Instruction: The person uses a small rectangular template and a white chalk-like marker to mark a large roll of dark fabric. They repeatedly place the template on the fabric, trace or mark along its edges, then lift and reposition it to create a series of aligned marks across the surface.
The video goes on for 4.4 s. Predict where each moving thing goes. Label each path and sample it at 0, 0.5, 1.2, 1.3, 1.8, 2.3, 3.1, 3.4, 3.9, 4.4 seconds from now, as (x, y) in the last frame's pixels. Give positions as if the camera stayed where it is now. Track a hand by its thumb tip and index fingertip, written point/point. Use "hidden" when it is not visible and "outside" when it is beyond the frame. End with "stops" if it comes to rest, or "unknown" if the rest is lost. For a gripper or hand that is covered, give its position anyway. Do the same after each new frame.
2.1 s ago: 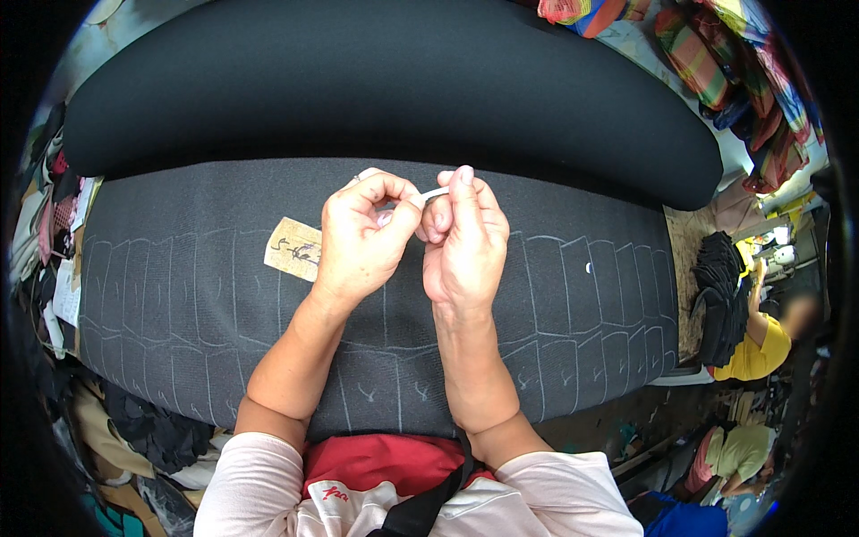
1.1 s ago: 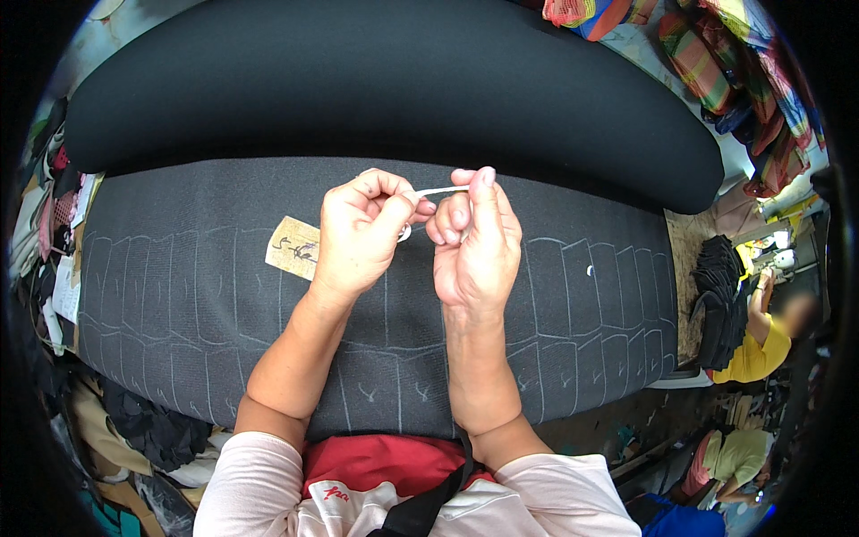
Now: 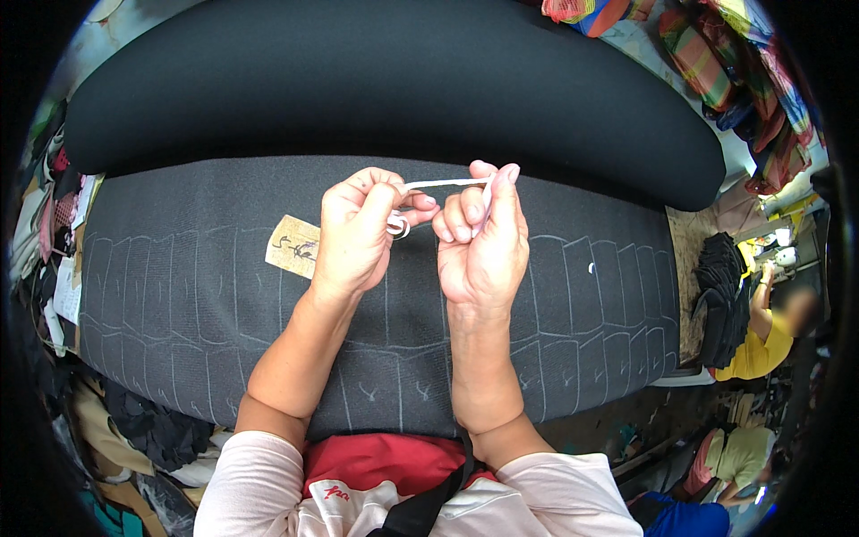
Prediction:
thin white strip: (429, 184) (423, 180) (423, 178) (411, 174) (407, 191) (407, 188) (406, 184) (414, 188) (419, 197) (422, 200)
left hand: (396, 179)/(404, 188) (380, 172)/(395, 183) (372, 173)/(388, 180) (357, 173)/(372, 183) (406, 190)/(420, 177) (402, 190)/(416, 185) (404, 184)/(410, 187) (409, 187)/(415, 196) (413, 197)/(417, 205) (411, 203)/(418, 211)
right hand: (513, 170)/(481, 173) (521, 171)/(483, 168) (529, 170)/(486, 163) (520, 167)/(477, 160) (431, 183)/(422, 172) (432, 181)/(423, 169) (422, 187)/(414, 166) (430, 184)/(423, 168) (450, 178)/(427, 183) (451, 175)/(428, 183)

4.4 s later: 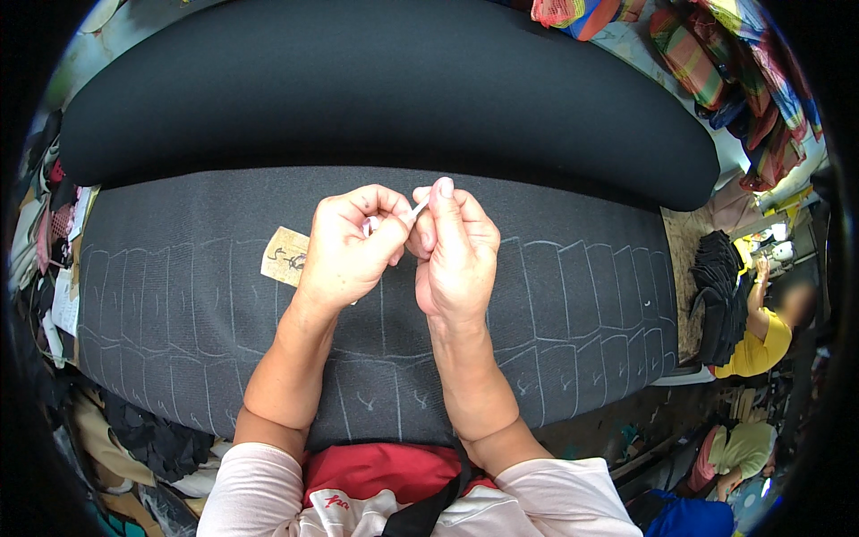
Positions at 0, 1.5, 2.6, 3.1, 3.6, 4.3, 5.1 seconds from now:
thin white strip: (415, 211) (404, 206) (318, 209) (340, 216) (361, 229) (344, 225) (332, 240)
white chalk marker: hidden (428, 216) (379, 187) (400, 201) (420, 220) (426, 231) (412, 193)
left hand: (403, 214)/(411, 221) (385, 207)/(393, 208) (305, 161)/(321, 169) (332, 166)/(348, 176) (363, 183)/(375, 193) (343, 186)/(360, 188) (337, 152)/(333, 208)
right hand: (443, 185)/(420, 194) (450, 174)/(414, 188) (716, 327)/(731, 299) (721, 427)/(726, 419) (439, 252)/(450, 225) (423, 221)/(415, 208) (412, 191)/(406, 176)

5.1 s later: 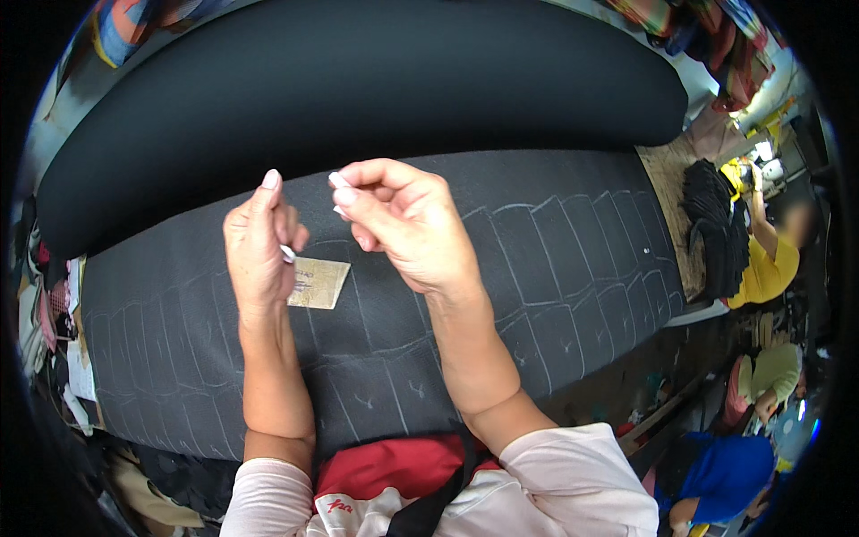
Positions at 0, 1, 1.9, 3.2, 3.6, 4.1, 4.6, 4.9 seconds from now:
rectangular cardboard template: (314, 282) (300, 283) (141, 395) (142, 370) (228, 333) (483, 297) (375, 272) (190, 289)
thin white strip: (287, 254) (122, 357) stops
white chalk marker: (340, 192) (510, 299) (345, 315) (595, 235) (595, 242) (595, 243) (598, 246) (607, 241)
dark fabric with chalk marks: (376, 302) (376, 302) (376, 302) (376, 302) (376, 302) (376, 302) (376, 302) (398, 304)
left hand: (269, 171)/(277, 224) (345, 310)/(315, 253) (152, 366)/(128, 375) (150, 371)/(130, 382) (197, 344)/(232, 313) (458, 289)/(485, 276) (356, 261)/(352, 252) (178, 277)/(184, 279)
right hand: (337, 190)/(331, 176) (495, 297)/(500, 283) (346, 315)/(346, 307) (587, 229)/(588, 227) (590, 240)/(593, 239) (591, 241)/(594, 239) (593, 242)/(596, 239) (605, 243)/(609, 235)

